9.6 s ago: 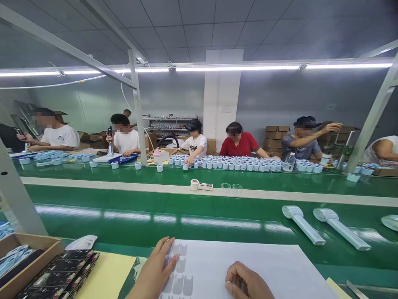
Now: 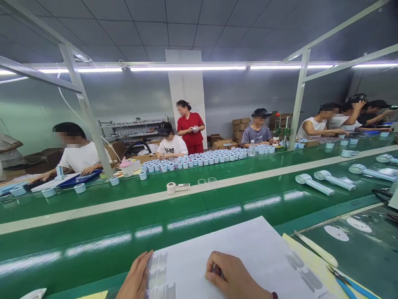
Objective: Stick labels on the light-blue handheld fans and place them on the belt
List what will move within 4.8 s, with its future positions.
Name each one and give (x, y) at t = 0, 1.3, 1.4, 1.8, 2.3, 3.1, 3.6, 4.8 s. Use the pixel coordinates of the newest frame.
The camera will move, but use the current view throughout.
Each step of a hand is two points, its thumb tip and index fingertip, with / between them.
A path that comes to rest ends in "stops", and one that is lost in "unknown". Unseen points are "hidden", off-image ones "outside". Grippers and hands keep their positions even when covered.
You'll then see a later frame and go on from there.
left hand: (145, 266)/(153, 254) (134, 266)/(137, 252) (133, 266)/(136, 253) (134, 266)/(137, 254) (134, 264)/(138, 254) (137, 265)/(140, 253) (141, 263)/(142, 255) (139, 264)/(142, 260)

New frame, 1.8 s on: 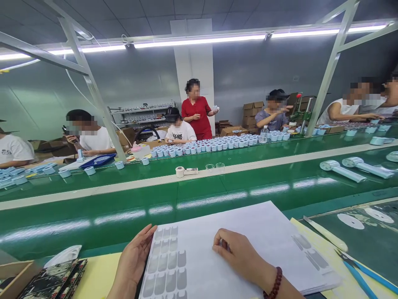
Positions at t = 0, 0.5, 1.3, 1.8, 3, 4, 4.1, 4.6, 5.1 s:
right hand: (217, 247)/(217, 252) (217, 248)/(217, 252) (217, 247)/(217, 252) (216, 248)/(217, 253) (214, 249)/(214, 250) (215, 247)/(208, 233) (215, 247)/(208, 231) (216, 247)/(208, 233) (217, 248)/(209, 235)

